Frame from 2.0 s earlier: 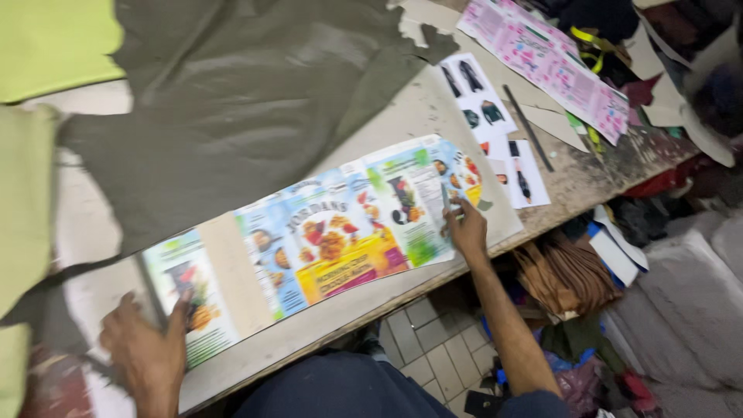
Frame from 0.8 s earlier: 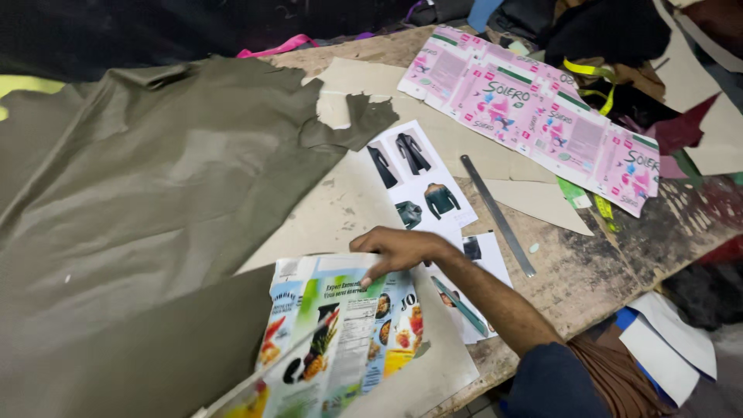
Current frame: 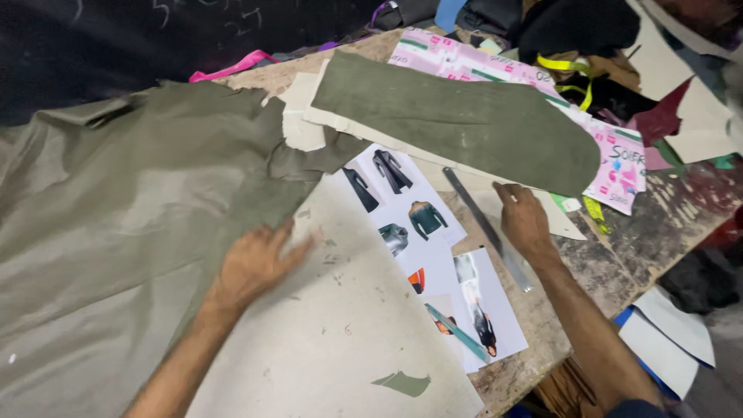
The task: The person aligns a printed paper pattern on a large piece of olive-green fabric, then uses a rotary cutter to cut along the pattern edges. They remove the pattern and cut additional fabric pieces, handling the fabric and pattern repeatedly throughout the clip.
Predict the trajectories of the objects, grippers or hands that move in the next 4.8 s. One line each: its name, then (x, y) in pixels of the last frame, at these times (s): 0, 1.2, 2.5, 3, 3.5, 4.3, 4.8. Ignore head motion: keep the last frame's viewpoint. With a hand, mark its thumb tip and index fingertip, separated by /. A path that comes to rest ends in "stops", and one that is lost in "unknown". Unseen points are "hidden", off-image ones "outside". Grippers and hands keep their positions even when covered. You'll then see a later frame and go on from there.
large olive-green leather hide: (116, 244) (126, 255) (157, 333) (158, 343) (160, 340) (152, 342) (179, 323)
left hand: (294, 246)/(300, 221) outside outside outside outside outside outside
right hand: (507, 206)/(493, 184) (394, 285)/(372, 276) (449, 411)/(400, 386) outside outside/(312, 380) (296, 366)/(316, 318) outside

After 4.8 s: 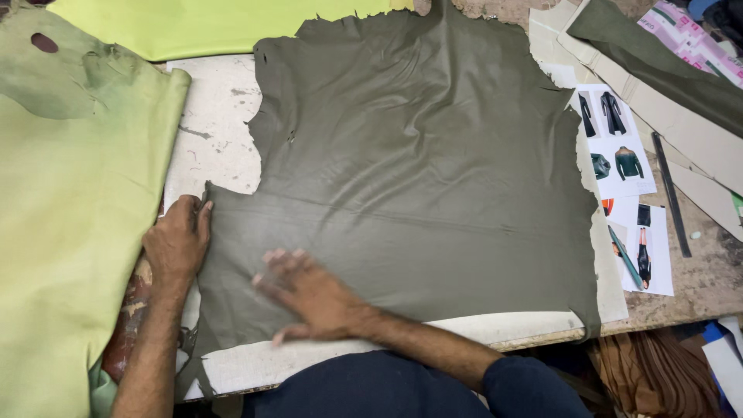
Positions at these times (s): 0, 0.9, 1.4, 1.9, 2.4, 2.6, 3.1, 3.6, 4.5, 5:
cardboard sleeve pattern with cereal print on one side: (668, 116) (668, 116) (668, 116) (668, 116) (668, 116) (668, 116) (688, 108) (727, 60) (433, 289) (397, 281)
large olive-green leather hide: (412, 180) (423, 184) (368, 159) (419, 171) (383, 141) stops
sleeve-shaped olive leather piece: (662, 67) (662, 67) (662, 67) (662, 67) (662, 67) (662, 67) (662, 67) (684, 17) (635, 96) (635, 96)
left hand: (209, 203)/(196, 206) (216, 204)/(181, 186) (348, 191)/(326, 146) (586, 272)/(571, 236) (592, 250)/(565, 220) (598, 255)/(571, 227) (670, 290)/(649, 258) (597, 331)/(603, 319) (413, 348)/(384, 346) (331, 357)/(298, 367)
right hand: (285, 340)/(268, 288) (200, 337)/(186, 280) (399, 292)/(401, 247) (637, 287)/(647, 264) (732, 207)/(739, 187) (710, 178)/(719, 153) (692, 139)/(682, 117) outside/(736, 87) (536, 318)/(525, 290) (534, 287)/(530, 263)

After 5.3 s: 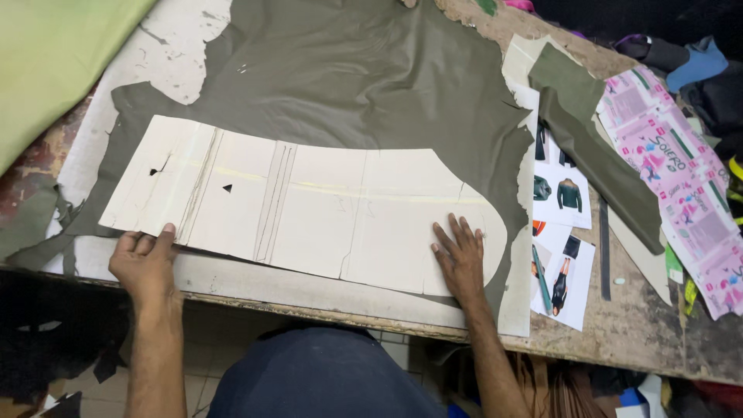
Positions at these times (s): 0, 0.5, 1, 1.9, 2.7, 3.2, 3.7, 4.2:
cardboard sleeve pattern with cereal print on one side: (313, 209) (311, 205) (316, 205) (318, 197) (320, 209) (321, 206) (318, 211) (325, 227)
left hand: (175, 226)/(159, 217) (146, 228)/(86, 209) (197, 245)/(175, 210) (200, 238)/(183, 212) (199, 258)/(196, 217) (208, 253)/(150, 218) (209, 259)/(172, 231) (231, 278)/(191, 252)
right hand: (433, 248)/(435, 225) (433, 245)/(437, 223) (435, 240)/(441, 218) (471, 248)/(481, 234) (508, 269)/(518, 253) (501, 261)/(515, 242) (500, 265)/(513, 245) (550, 291)/(557, 272)

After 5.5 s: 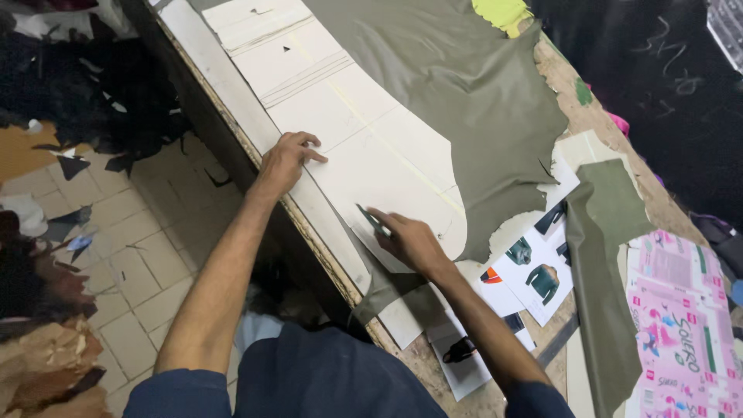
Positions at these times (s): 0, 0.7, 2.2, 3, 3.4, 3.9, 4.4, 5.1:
teal cutting knife: (374, 221) (340, 213) outside (475, 158) (468, 148) (484, 191) (497, 248) (471, 233)
long olive leather scrap: hidden (374, 291) (722, 340) (738, 321) stops
left hand: (301, 156)/(325, 162) (299, 152)/(322, 158) (346, 184)/(341, 160) (445, 226)/(450, 162) (454, 229)/(448, 156) (454, 230)/(450, 157) (455, 224)/(451, 153) (405, 258)/(462, 242)
right hand: (381, 239)/(372, 212) (357, 225)/(344, 210) outside (463, 176)/(470, 159) (460, 170)/(465, 151) (471, 214)/(473, 190) (475, 266)/(479, 243) (453, 260)/(469, 247)

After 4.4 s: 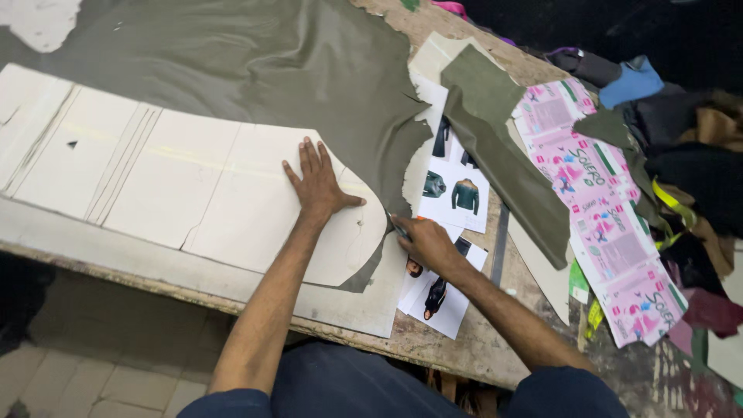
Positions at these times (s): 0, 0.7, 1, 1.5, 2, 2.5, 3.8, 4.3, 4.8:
cardboard sleeve pattern with cereal print on one side: (174, 174) (188, 159) (196, 156) (205, 159) (187, 162) (187, 177) (170, 164) (171, 161) (179, 166)
teal cutting knife: (399, 228) (384, 237) (357, 273) (328, 327) (384, 284) (511, 238) (15, 21) stops
small olive leather scrap: hidden hidden (343, 277) (350, 269) (356, 265) (361, 256) hidden hidden hidden
left hand: (364, 206)/(318, 143) (337, 269)/(378, 221) (338, 275)/(380, 227) (342, 269)/(387, 228) (350, 265)/(383, 225) (361, 248)/(382, 220) (97, 86)/(8, 46) (99, 88)/(9, 43) (103, 87)/(17, 41)
right hand: (400, 238)/(392, 215) (379, 244)/(386, 222) (349, 276)/(367, 262) (325, 321)/(341, 306) (366, 291)/(382, 272) (484, 243)/(488, 241) (49, 41)/(10, 12) (26, 38)/(5, 24) (27, 37)/(6, 21)

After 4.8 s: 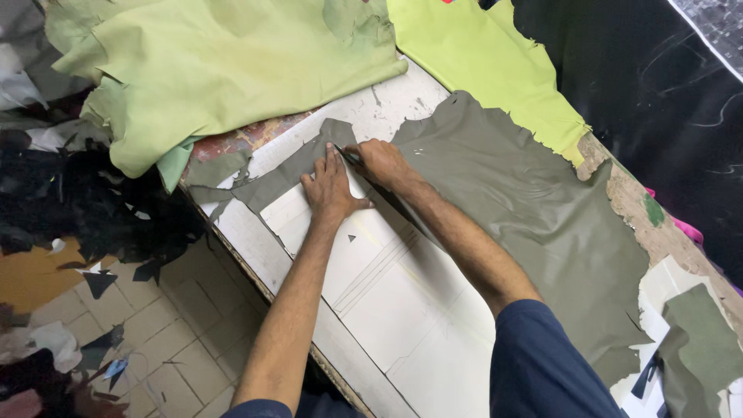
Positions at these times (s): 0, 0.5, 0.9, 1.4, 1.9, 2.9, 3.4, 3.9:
cardboard sleeve pattern with cereal print on one side: (395, 302) (394, 315) (385, 312) (379, 311) (389, 334) (411, 307) stops
large olive-green leather hide: (528, 215) (528, 215) (528, 215) (528, 215) (528, 215) (511, 224) (500, 199) (497, 180)
teal cutting knife: (349, 154) (413, 227) (476, 290) (553, 350) (557, 359) (481, 267) (267, 199) (269, 204)
left hand: (372, 211)/(335, 156) (370, 216)/(332, 161) (357, 221)/(320, 168) (356, 219)/(323, 182) (349, 275)/(324, 250) (285, 238)/(258, 206) (273, 231)/(208, 184) (271, 223)/(218, 186)
right hand: (353, 166)/(346, 149) (414, 236)/(400, 216) (482, 301)/(464, 281) (557, 356)/(537, 338) (574, 372)/(548, 351) (484, 276)/(484, 261) (285, 196)/(269, 189) (282, 205)/(272, 198)

